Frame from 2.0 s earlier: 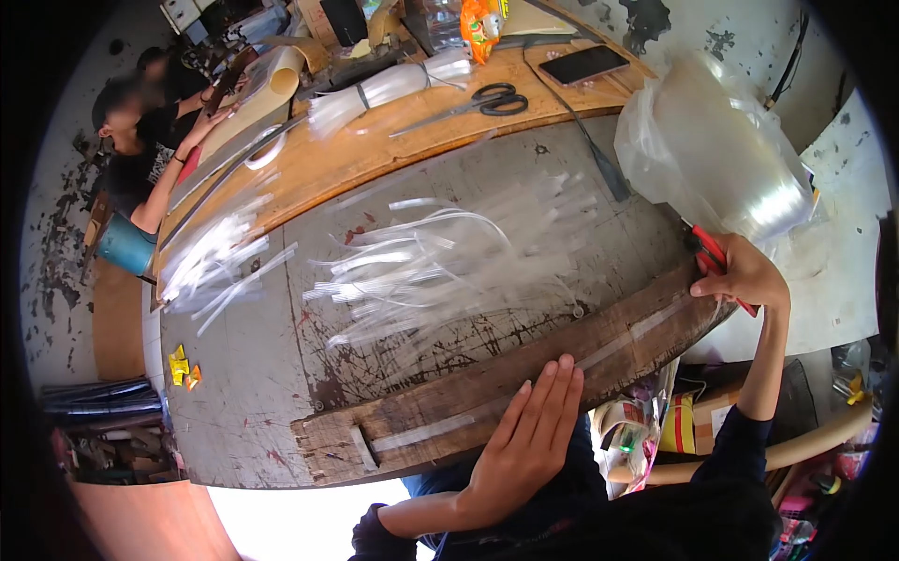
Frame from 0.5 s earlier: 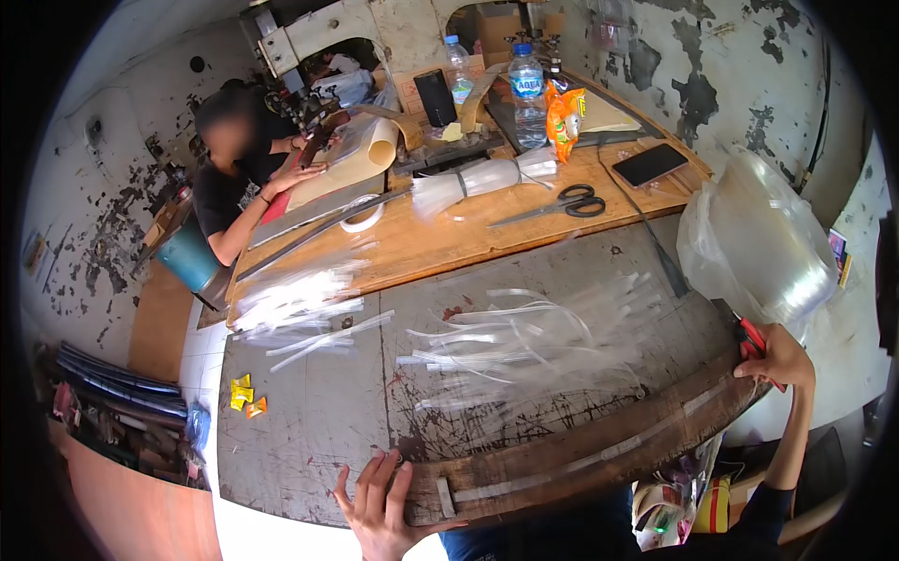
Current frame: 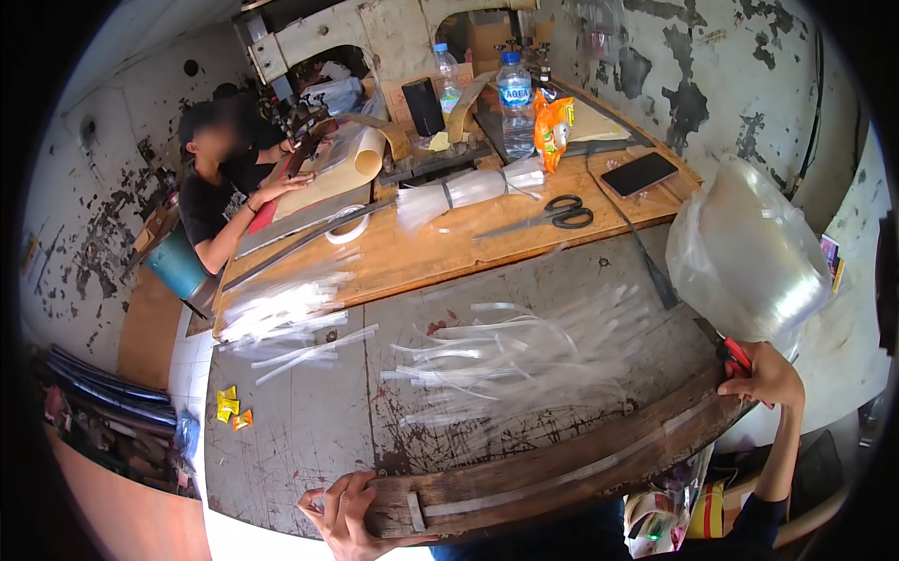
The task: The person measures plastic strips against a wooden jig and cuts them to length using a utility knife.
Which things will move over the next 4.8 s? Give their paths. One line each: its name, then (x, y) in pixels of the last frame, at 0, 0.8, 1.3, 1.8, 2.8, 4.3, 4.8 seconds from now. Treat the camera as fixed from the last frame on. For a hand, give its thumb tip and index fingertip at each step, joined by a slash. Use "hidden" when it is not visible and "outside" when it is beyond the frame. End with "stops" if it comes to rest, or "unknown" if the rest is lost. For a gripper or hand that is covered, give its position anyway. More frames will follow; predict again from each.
red utility knife: (735, 352) (738, 352) (737, 354) (729, 358) (730, 357) (664, 493) (661, 495)
clear plastic strip: (562, 480) (564, 487) (552, 482) (541, 475) (554, 483) (560, 490) (567, 483)
left hand: (432, 528)/(369, 488) (426, 515)/(388, 486) (419, 522)/(353, 490) (425, 521)/(357, 468) (648, 496)/(652, 452) (641, 465)/(642, 449) (647, 466)/(642, 451)
right hand: (722, 394)/(740, 377) (721, 393)/(737, 374) (719, 392)/(735, 378) (717, 397)/(733, 383) (717, 398)/(742, 373) (654, 514)/(676, 493) (653, 513)/(673, 493)

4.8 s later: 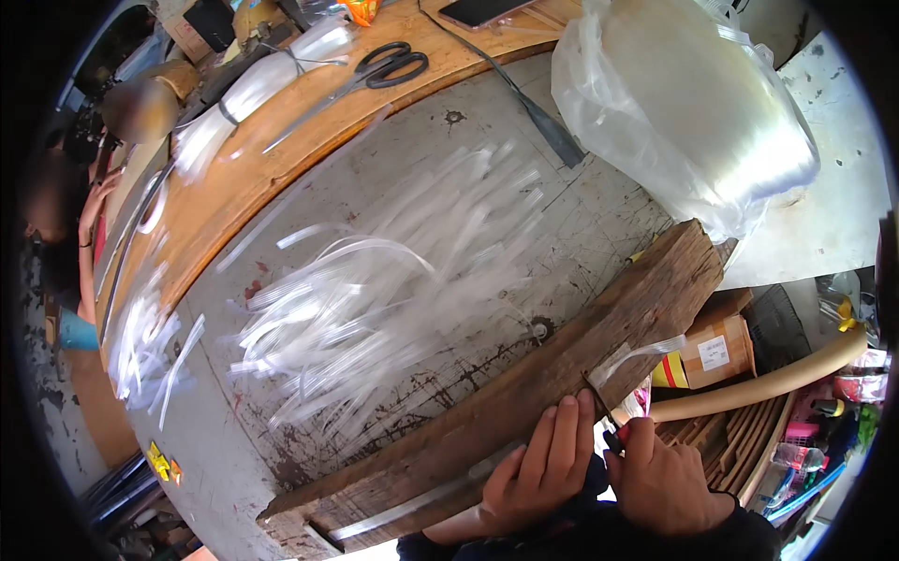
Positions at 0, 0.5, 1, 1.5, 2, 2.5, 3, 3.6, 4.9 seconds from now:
red utility knife: (615, 439) (692, 387) (666, 370) (695, 391) (680, 447) (638, 476) (607, 495) (587, 513) (352, 508)
clear plastic strip: (478, 470) (451, 486) outside hidden hidden hidden hidden hidden hidden
clear plastic strip: hidden hidden hidden hidden hidden hidden (528, 496) (508, 551) (345, 530)
left hand: (586, 424)/(575, 403) (568, 459)/(580, 460) unknown
right hand: (609, 465)/(631, 435) (649, 406)/(671, 387) (635, 378)/(646, 363) (654, 400)/(670, 389) (643, 455)/(637, 461) (604, 487)/(593, 494) (577, 507)/(548, 501) (575, 525)/(543, 515) (352, 537)/(377, 513)

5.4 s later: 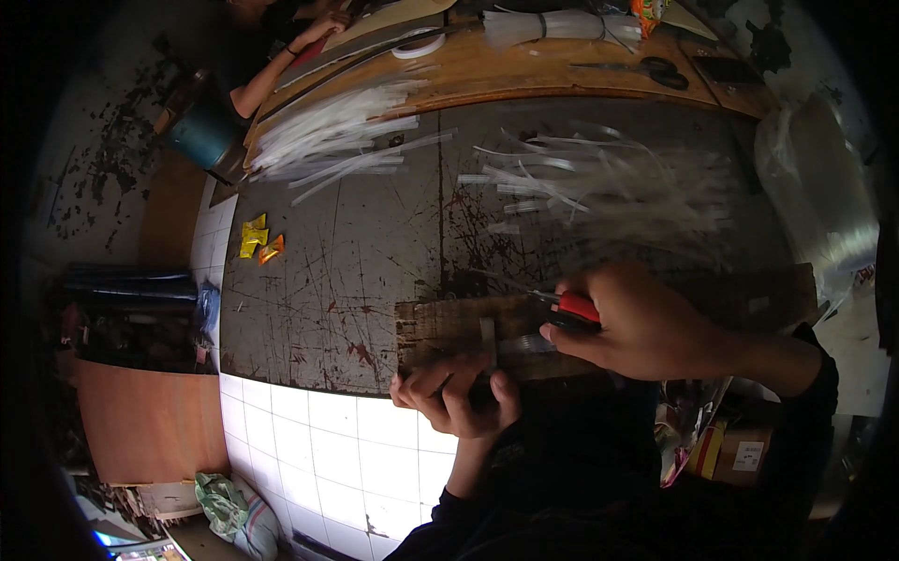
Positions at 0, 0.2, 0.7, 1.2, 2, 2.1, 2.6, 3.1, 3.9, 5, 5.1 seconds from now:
red utility knife: (577, 309) (576, 312) (576, 311) (694, 304) (800, 277) (799, 277) (793, 280) (789, 308) (797, 329) (747, 366) (744, 366)
clear plastic strip: (525, 345) (525, 345) (530, 346) (599, 340) (645, 332) (644, 332) (645, 329) (650, 330) (632, 332) stops
left hand: (497, 369)/(478, 365) (505, 379)/(485, 366) (540, 390)/(522, 356) (558, 383)/(541, 345) (543, 374)/(533, 343) (536, 375)/(532, 343) (529, 373)/(533, 341) (532, 372)/(536, 339) (700, 377)/(710, 328) (713, 335)/(739, 306) (717, 332)/(739, 306)
right hand: (550, 342)/(573, 323) (549, 346)/(577, 327) (550, 346)/(582, 324) (664, 339)/(695, 337) (779, 305)/(793, 302) (779, 304)/(794, 302) (775, 304)/(796, 295) (786, 315)/(777, 291) (789, 332)/(773, 305) (733, 382)/(754, 364) (728, 382)/(749, 369)

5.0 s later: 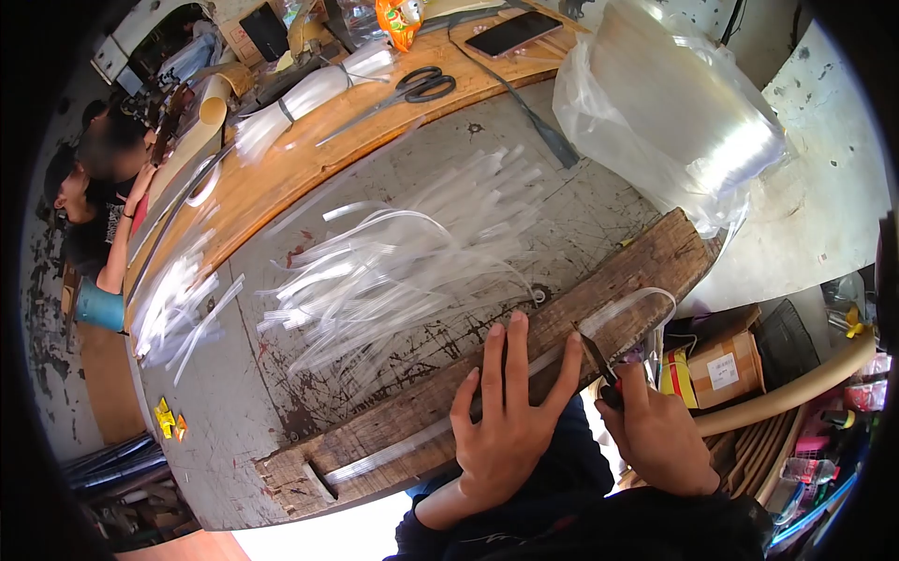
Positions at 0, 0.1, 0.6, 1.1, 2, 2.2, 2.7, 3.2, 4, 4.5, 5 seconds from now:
red utility knife: (612, 388) (610, 387) (605, 390) (603, 377) (622, 436) (650, 469) (645, 429) (697, 348) (632, 417) (373, 443) (352, 435)
clear plastic strip: (452, 422) (451, 423) (455, 431) (450, 424) (449, 410) (483, 445) (413, 481) (406, 332) (386, 277) stops
clear plastic strip: hidden hidden hidden hidden hidden hidden hidden hidden hidden (363, 484) (340, 473)
left hand: (552, 376)/(567, 339) (554, 373)/(567, 339) (549, 365)/(561, 347) (550, 367)/(557, 350) (531, 458)/(538, 466) (470, 462)/(473, 466) (339, 478)/(337, 473) (381, 343)/(315, 269) (551, 437)/(560, 375) (329, 491)/(328, 486) (333, 490)/(321, 486)
right hand: (598, 414)/(621, 383) (594, 413)/(618, 388) (590, 408)/(619, 395) (591, 396)/(620, 376) (568, 454)/(575, 444) (605, 496)/(605, 500) (616, 434)/(610, 430) (676, 340)/(676, 321) (580, 443)/(590, 429) (364, 486)/(401, 461) (353, 463)/(381, 446)

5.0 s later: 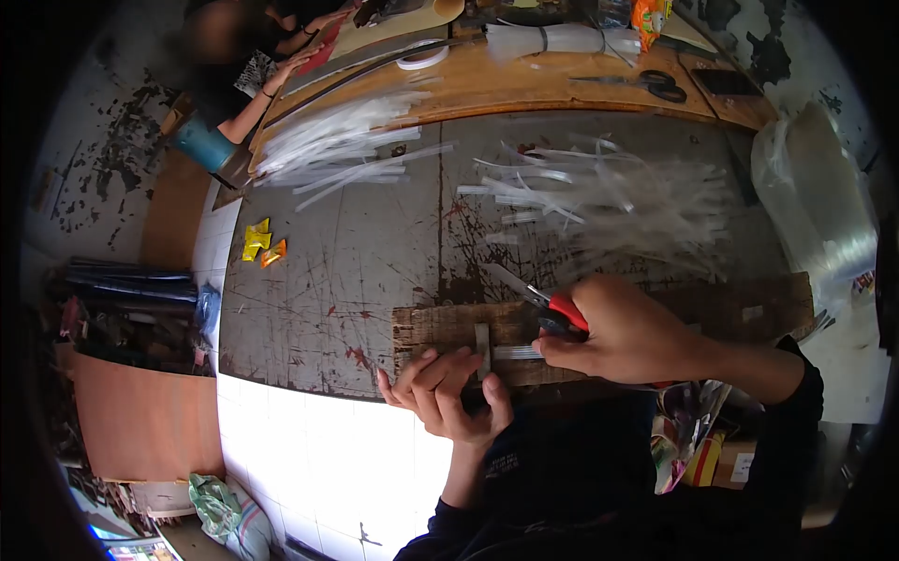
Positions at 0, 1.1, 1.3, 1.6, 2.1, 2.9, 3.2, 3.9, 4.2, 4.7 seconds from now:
red utility knife: (563, 313) (549, 318) (617, 322) (770, 307) (783, 293) (774, 292) (773, 291) (776, 297) (787, 344) (730, 387)
clear plastic strip: (517, 352) (517, 356) (565, 356) (619, 348) (649, 339) (655, 337) (634, 341) (616, 342) (631, 342) (636, 344)
left hand: (491, 370)/(474, 363) (531, 387)/(510, 367) (542, 391)/(517, 357) (537, 392)/(517, 360) (539, 394)/(504, 356) (649, 377)/(645, 320) (745, 381)/(765, 316) unknown
right hand: (544, 344)/(587, 335) (530, 353)/(572, 355) (606, 365)/(642, 350) (754, 338)/(765, 322) (774, 314)/(795, 315) (775, 313)/(801, 277) (772, 314)/(797, 279) (772, 315)/(794, 287) (791, 346)/(807, 324) (742, 388)/(756, 375)

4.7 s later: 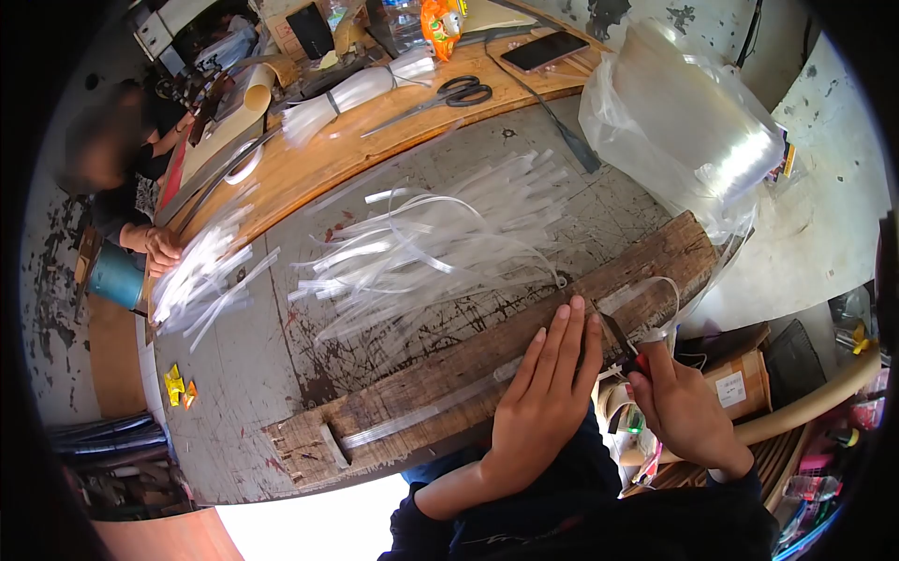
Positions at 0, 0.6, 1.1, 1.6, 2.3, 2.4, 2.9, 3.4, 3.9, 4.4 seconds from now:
red utility knife: (639, 365) (630, 365) (625, 359) (648, 340) (628, 241) (618, 198) (615, 235) (588, 238) (600, 241) (600, 241)
clear plastic strip: (475, 390) (480, 389) (484, 386) (456, 396) (429, 321) (433, 265) hidden hidden hidden hidden
left hand: (593, 367)/(591, 322) (591, 352)/(591, 318) (582, 341)/(587, 318) (580, 366)/(591, 338) (353, 415)/(339, 363) (334, 344)/(298, 269) outside outside (259, 476)/(278, 480) (258, 484)/(283, 477)
right hand: (630, 382)/(644, 362) (620, 387)/(644, 369) (613, 378)/(636, 365) (609, 362)/(627, 330) (581, 249)/(591, 253) (569, 192)/(572, 194) (625, 245)/(592, 232) (609, 247)/(572, 237) (587, 91)/(571, 73) (586, 52)/(550, 23)

